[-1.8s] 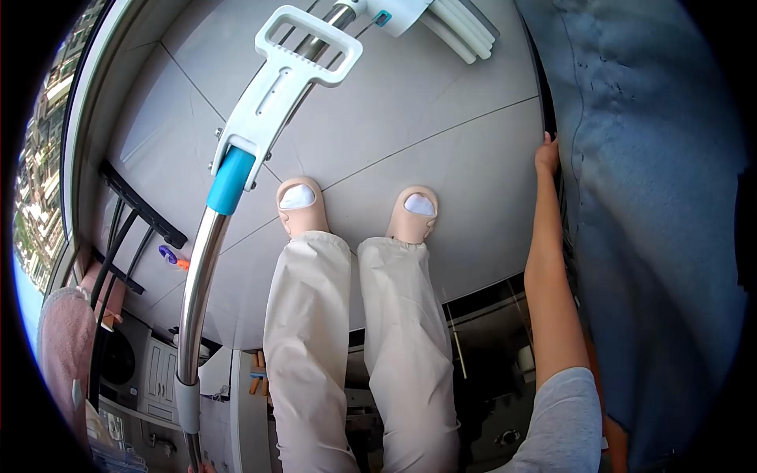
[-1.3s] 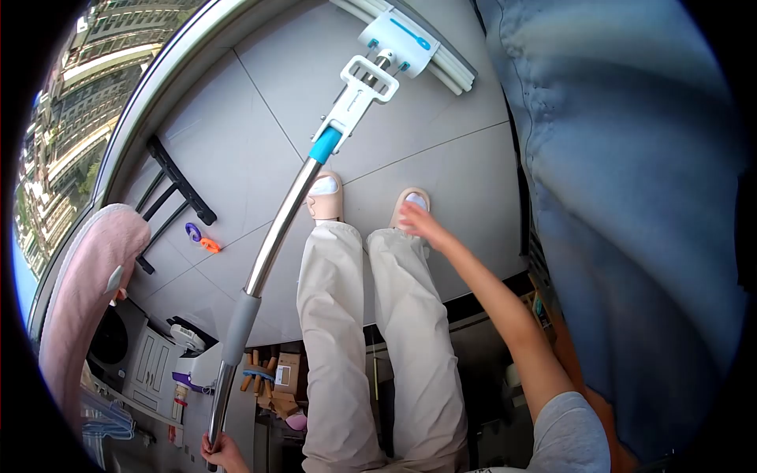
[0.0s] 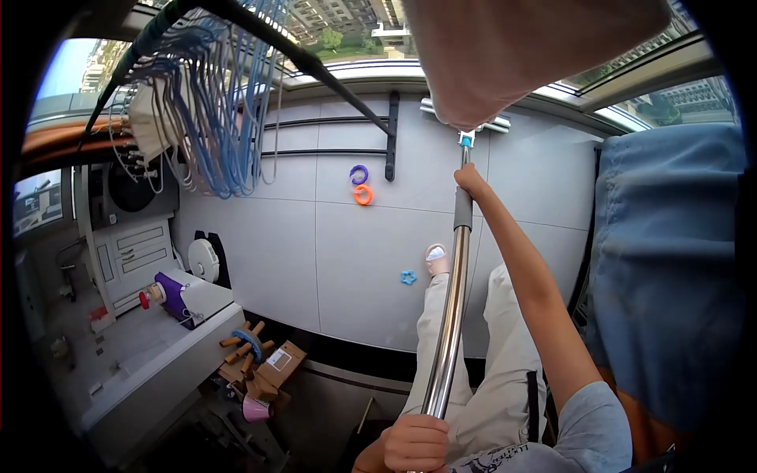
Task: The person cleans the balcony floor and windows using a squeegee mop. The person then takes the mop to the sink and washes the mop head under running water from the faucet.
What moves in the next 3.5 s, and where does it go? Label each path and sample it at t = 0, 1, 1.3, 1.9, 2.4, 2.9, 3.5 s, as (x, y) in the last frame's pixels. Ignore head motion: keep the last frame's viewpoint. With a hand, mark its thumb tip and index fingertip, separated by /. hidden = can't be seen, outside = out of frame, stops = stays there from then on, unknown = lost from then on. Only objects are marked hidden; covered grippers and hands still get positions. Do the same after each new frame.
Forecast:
squeegee mop with steel handle: (462, 225) (548, 359) (603, 282) (555, 385) (531, 448) (541, 402) (339, 452)
left hand: (451, 461)/(439, 463) outside (596, 436)/(593, 437) outside outside outside outside
right hand: (459, 173)/(465, 171) (520, 289)/(521, 283) (577, 224)/(582, 217) (528, 332)/(533, 321) (513, 386)/(515, 379) (544, 336)/(546, 333) (354, 402)/(358, 399)

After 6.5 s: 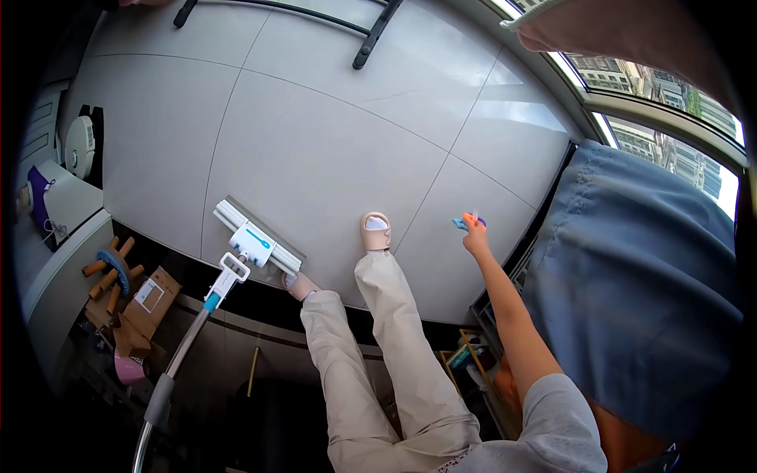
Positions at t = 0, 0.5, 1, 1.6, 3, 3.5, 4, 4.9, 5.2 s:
squeegee mop with steel handle: hidden (214, 448) (275, 409) (352, 348) (410, 464) (280, 456) (119, 443) outside (170, 465)

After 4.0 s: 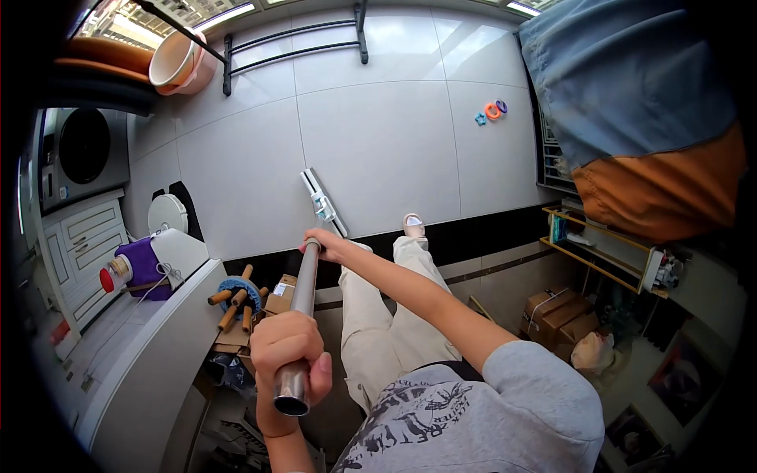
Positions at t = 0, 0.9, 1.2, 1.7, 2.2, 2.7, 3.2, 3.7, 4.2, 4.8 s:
squeegee mop with steel handle: (310, 258) (481, 202) (387, 145) (206, 94) (190, 127) (228, 159) (259, 232) (231, 279) (201, 257) (177, 240)
black clothes rack with hangers: (293, 39) (293, 39) (293, 39) (293, 39) (293, 39) outside outside outside outside (513, 26)
left hand: (339, 354)/(323, 359) (553, 328)/(542, 338) (459, 266)/(437, 273) (290, 141)/(273, 145) (223, 172)/(233, 189) (292, 213)/(312, 218) (323, 313)/(335, 311) (228, 382)/(243, 384) (154, 348)/(167, 351) (97, 314)/(108, 313)
right hand: (305, 237)/(308, 238) (450, 180)/(449, 183) (377, 147)/(378, 151) (295, 47)/(290, 52) outside outside outside outside outside (617, 60)/(622, 75)

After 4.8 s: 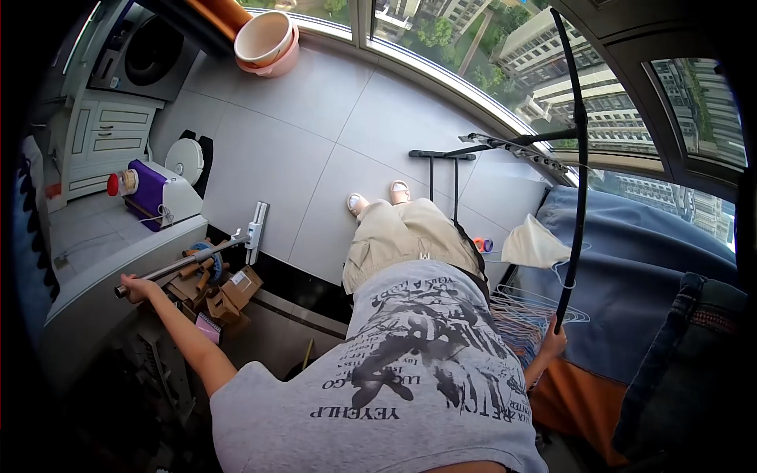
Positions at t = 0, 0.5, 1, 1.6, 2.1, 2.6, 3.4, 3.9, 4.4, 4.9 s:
squeegee mop with steel handle: (195, 258) (194, 234) (234, 206) (444, 43) (493, 101) (507, 122) (455, 89) (511, 120) (486, 118) (333, 59)
black clothes rack with hangers: (526, 213) (522, 231) (524, 225) stops
left hand: (123, 276)/(131, 279) (124, 222)/(131, 226) (180, 196)/(185, 209) (407, 119)/(378, 123) (522, 114)/(514, 105) (528, 118)/(522, 108) (526, 116)/(521, 108) (546, 133)/(540, 121) (471, 104)/(464, 97) (268, 66)/(259, 63)
right hand: (554, 315)/(554, 322) (527, 346)/(525, 352) (552, 256)/(572, 243) (415, 111)/(403, 127) (477, 113)/(476, 116) (502, 135)/(497, 138) (429, 100)/(427, 105) (498, 132)/(495, 136) (492, 133)/(491, 137) (346, 77)/(351, 84)

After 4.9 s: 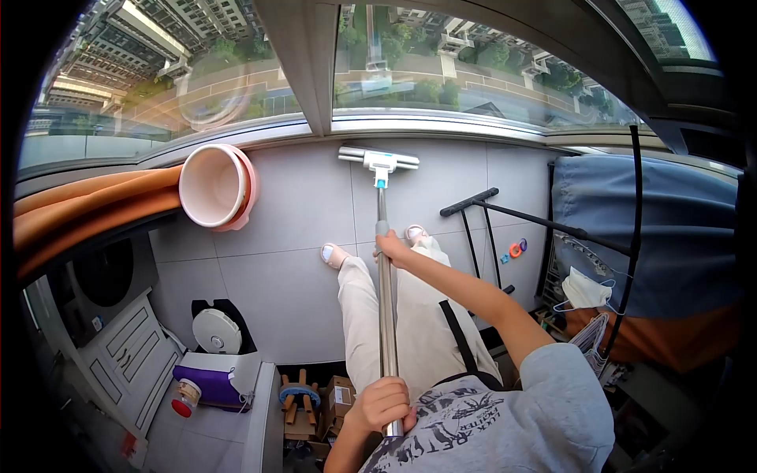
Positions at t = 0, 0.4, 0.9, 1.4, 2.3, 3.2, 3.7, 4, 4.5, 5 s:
squeegee mop with steel handle: (384, 263) (357, 278) (463, 217) (412, 163) (365, 218) (424, 226) (500, 216) (529, 215) (551, 215) (540, 212)
black clothes rack with hangers: (568, 254) (568, 254) (568, 254) (568, 254) (568, 254) (574, 291) (578, 281) stops
left hand: (409, 403)/(401, 410) (394, 447)/(381, 444) (468, 298)/(457, 288) (360, 150)/(353, 164) (250, 406)/(236, 390) (341, 417)/(348, 407) (524, 388)/(518, 382) unknown
right hand: (377, 235)/(382, 233) (358, 249)/(358, 250) (468, 193)/(463, 196) (427, 162)/(421, 165) (546, 153)/(558, 134) (638, 243)/(645, 238) (421, 216)/(408, 226) unknown

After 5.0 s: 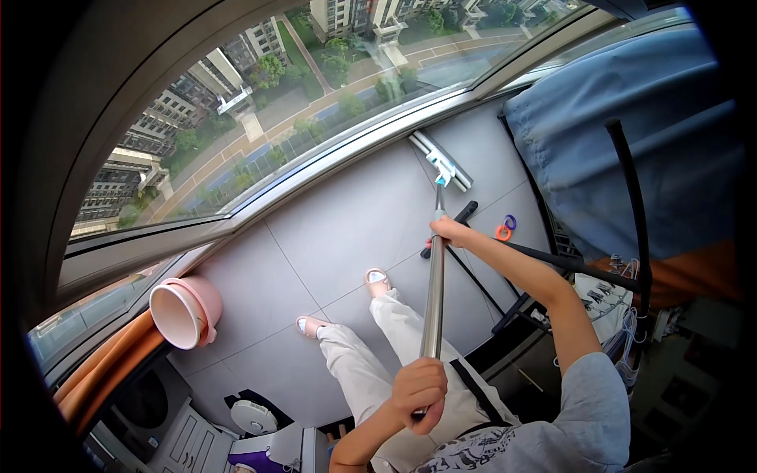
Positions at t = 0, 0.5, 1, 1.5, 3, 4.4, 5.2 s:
squeegee mop with steel handle: (438, 242) (333, 344) (386, 302) (447, 235) (263, 421) (241, 417) hidden
left hand: (440, 398)/(435, 399) outside outside (400, 470)/outside outside outside unknown
right hand: (430, 225)/(433, 227) (323, 310)/(327, 311) (401, 242)/(405, 242) (454, 178)/(458, 178) (291, 353)/(293, 351) (247, 357)/(240, 343) unknown

